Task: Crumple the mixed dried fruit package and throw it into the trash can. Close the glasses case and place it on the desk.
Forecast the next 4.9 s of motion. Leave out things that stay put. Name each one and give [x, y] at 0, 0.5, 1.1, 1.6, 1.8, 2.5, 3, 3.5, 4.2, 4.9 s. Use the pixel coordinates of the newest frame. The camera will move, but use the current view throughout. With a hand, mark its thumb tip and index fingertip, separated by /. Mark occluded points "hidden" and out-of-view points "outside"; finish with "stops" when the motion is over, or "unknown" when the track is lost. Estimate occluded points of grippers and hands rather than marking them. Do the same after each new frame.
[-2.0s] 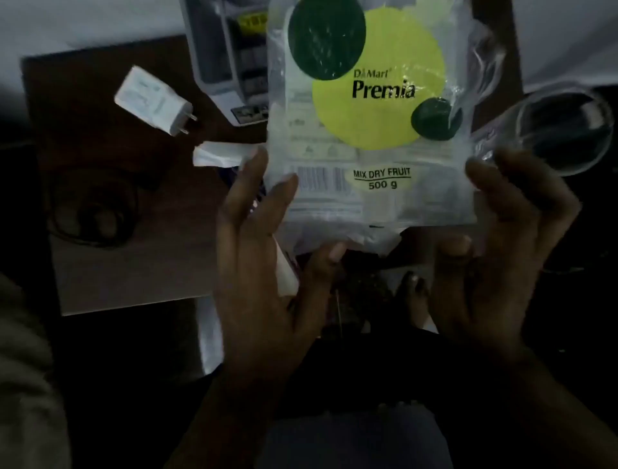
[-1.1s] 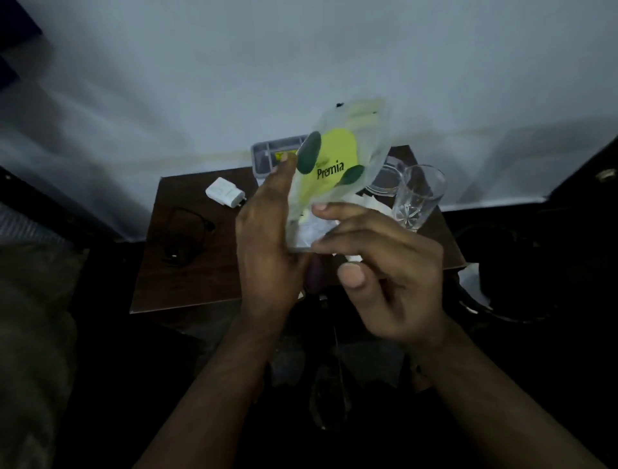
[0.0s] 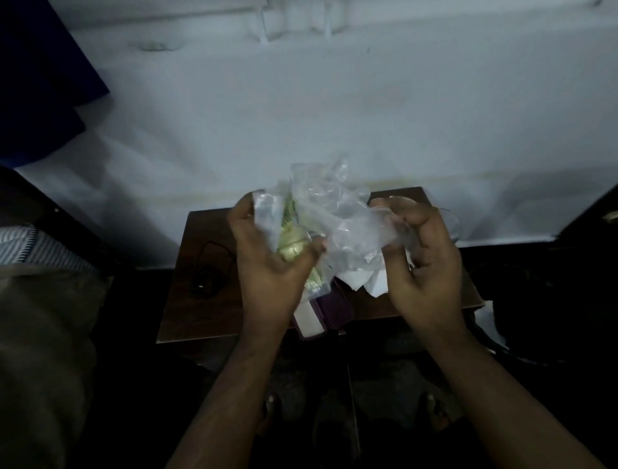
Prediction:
yellow and green dried fruit package: [290, 237] [390, 277] [497, 301] [515, 299] [505, 298] [508, 310] [502, 287] [497, 299] [521, 329] [521, 329]
clear crumpled plastic bag: [340, 215] [460, 243] outside [590, 270] [546, 302] [558, 319] [569, 335] [569, 335] hidden hidden
left hand: [322, 239]/[268, 199] [444, 267]/[415, 213] [557, 295]/[577, 283] [541, 277]/[566, 269] [522, 281]/[533, 261] [532, 310]/[511, 283] [552, 313]/[538, 292] [540, 310]/[528, 285] [436, 309]/[424, 282] [281, 273]/[270, 264]
right hand: [385, 233]/[384, 210] [455, 265]/[504, 193] outside [576, 290]/[593, 289] [548, 298]/[575, 296] [552, 301]/[556, 285] [552, 321]/[574, 284] [530, 307]/[542, 290] [454, 294]/[464, 269] [325, 265]/[327, 264]

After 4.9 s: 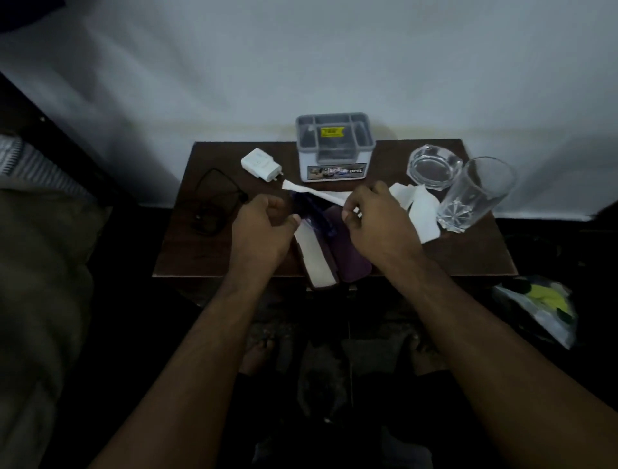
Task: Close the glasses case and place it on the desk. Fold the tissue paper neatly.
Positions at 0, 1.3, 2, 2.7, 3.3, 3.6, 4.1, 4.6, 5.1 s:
purple glasses case: [331, 251] [331, 255] [318, 197] [310, 194] [287, 200] [282, 228] [291, 226] [285, 222] [285, 222]
blue-framed eyeglasses: [315, 215] [305, 205] [308, 200] [300, 211] hidden hidden hidden hidden hidden
left hand: [295, 215]/[283, 204] [308, 242]/[291, 236] [295, 187]/[319, 188] [262, 167]/[300, 172] [277, 185]/[287, 187] [278, 221]/[258, 223] [290, 205]/[253, 188] [312, 185]/[310, 183] [300, 175]/[289, 173]
right hand: [346, 211]/[349, 210] [309, 218]/[320, 220] [320, 207]/[327, 216] [338, 179]/[319, 174] [288, 236]/[304, 182] [297, 258]/[296, 212] [288, 240]/[300, 204] [331, 207]/[336, 187] [327, 193]/[330, 176]

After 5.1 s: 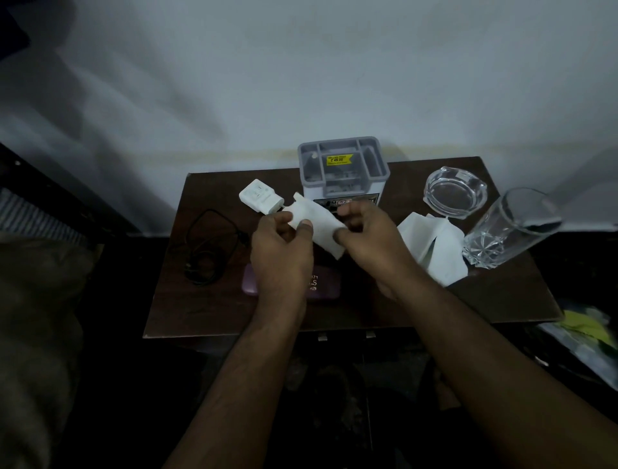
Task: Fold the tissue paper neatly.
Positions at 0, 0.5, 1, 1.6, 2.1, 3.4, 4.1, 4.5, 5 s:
white tissue paper: [317, 224] [308, 276] [369, 256] [380, 257] [362, 254] [369, 256] [387, 256] [382, 256] [377, 251]
white tissue paper: [416, 235] [416, 235] [416, 235] [417, 249] [403, 251] [367, 255] [384, 255] [381, 255] [378, 251]
white tissue paper: [448, 252] [448, 252] [448, 252] [448, 252] [448, 252] [448, 252] [443, 244] [443, 246] [413, 235]
left hand: [305, 217]/[292, 213] [298, 234]/[285, 228] [329, 221]/[332, 219] [343, 222]/[347, 222] [332, 225]/[338, 222] [345, 221]/[352, 223] [363, 223]/[369, 227] [361, 224]/[368, 226] [349, 222]/[355, 221]
right hand: [336, 232]/[338, 212] [324, 272]/[320, 254] [408, 261]/[417, 253] [410, 247]/[413, 249] [398, 228]/[405, 212] [410, 236]/[413, 223] [391, 273]/[407, 258] [393, 281]/[422, 252] [420, 218]/[420, 210]

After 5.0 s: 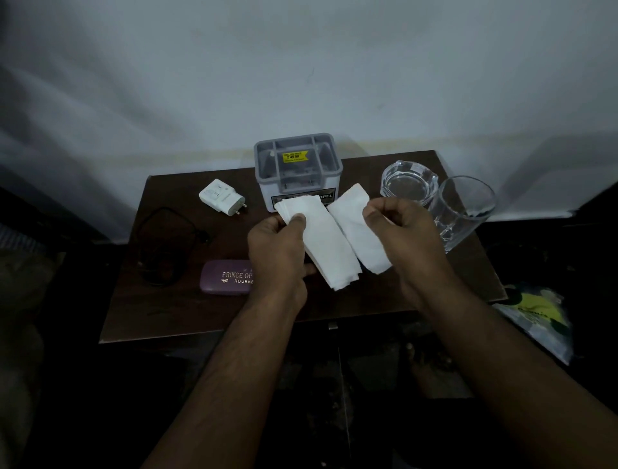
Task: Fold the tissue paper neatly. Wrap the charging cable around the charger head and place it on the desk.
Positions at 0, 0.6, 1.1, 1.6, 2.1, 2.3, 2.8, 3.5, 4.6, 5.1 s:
white tissue paper: [321, 242] [307, 230] [308, 230] [297, 245] [320, 240] [331, 253] [339, 252] stops
white tissue paper: [324, 242] [311, 230] [310, 230] [300, 244] [321, 240] [332, 253] [340, 252] stops
white tissue paper: [361, 226] [322, 238] [314, 225] [302, 244] [321, 240] [332, 253] [340, 252] stops
white charger head: [221, 197] [221, 197] [221, 197] [221, 197] [221, 197] [221, 197] [221, 197] [209, 196] [238, 429] outside
black charging cable: [164, 249] [164, 249] [164, 249] [164, 249] [164, 249] [164, 249] [164, 249] [178, 223] hidden outside
left hand: [301, 216]/[306, 215] [305, 227]/[317, 220] [295, 199]/[308, 224] [272, 206]/[285, 206] [281, 208]/[286, 220] [279, 210]/[279, 218] [202, 213]/[201, 204] [161, 215]/[157, 214] unknown
right hand: [368, 210]/[369, 202] [334, 243]/[316, 206] [300, 257]/[300, 216] [314, 208]/[323, 211] [316, 226]/[326, 228] [329, 244]/[344, 232] [247, 243]/[242, 221] [211, 216]/[214, 192] [183, 424]/[131, 340] outside

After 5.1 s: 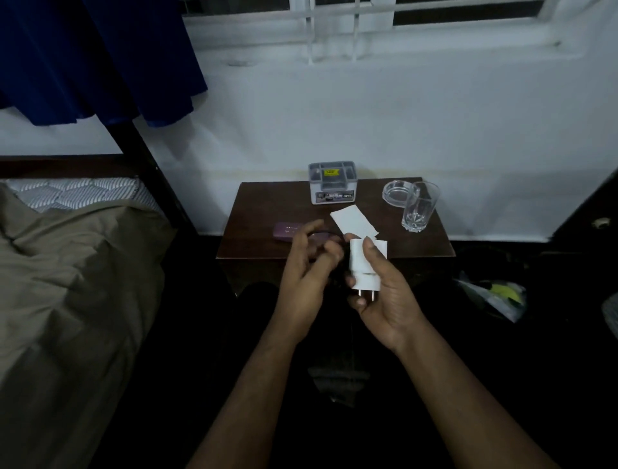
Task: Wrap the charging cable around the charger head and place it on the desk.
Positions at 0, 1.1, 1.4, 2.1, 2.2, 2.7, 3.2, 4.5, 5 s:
white charger head: [368, 264] [367, 252] [365, 257] [377, 241] [369, 248] [375, 244] [375, 243] [358, 259] [348, 259]
black charging cable: [330, 253] [334, 253] [339, 254] [340, 267] [342, 268] [350, 289] [337, 288] [339, 282] [335, 274]
left hand: [336, 255]/[328, 223] [324, 244]/[326, 237] [330, 245]/[333, 242] [333, 249]/[336, 259] [335, 248]/[337, 260] [348, 257]/[353, 274] [342, 247]/[348, 260] [335, 254]/[335, 273] [343, 247]/[349, 261]
right hand: [362, 240]/[343, 235] [344, 254]/[350, 239] [346, 262]/[352, 251] [358, 236]/[374, 221] [349, 237]/[365, 226] [354, 238]/[360, 224] [350, 236]/[361, 226] [351, 237]/[350, 245] [365, 226]/[355, 247]

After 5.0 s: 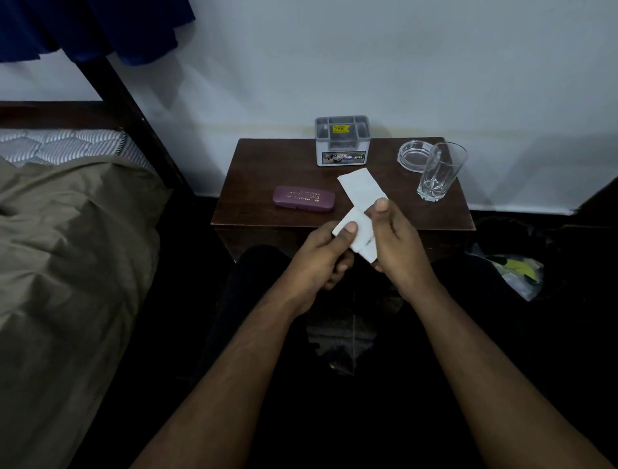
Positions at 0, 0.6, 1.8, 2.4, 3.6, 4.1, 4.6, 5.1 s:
white charger head: [356, 234] [316, 202] [315, 212] [330, 221] [293, 212] [309, 235] [285, 225] [277, 224]
black charging cable: [340, 251] [336, 241] [338, 247] [343, 257] [322, 246] [344, 271] [333, 243] [328, 238]
left hand: [352, 221]/[358, 237] [302, 202]/[313, 199] [310, 209]/[319, 205] [326, 220]/[330, 217] [309, 216]/[295, 214] [334, 233]/[335, 233] [307, 214]/[306, 221] [302, 216]/[299, 219]
right hand: [380, 197]/[366, 221] [343, 220]/[336, 226] [344, 218]/[342, 248] [343, 233]/[343, 259] [322, 243]/[324, 259] [361, 196]/[359, 214] [346, 213]/[334, 218] [344, 226]/[340, 212]

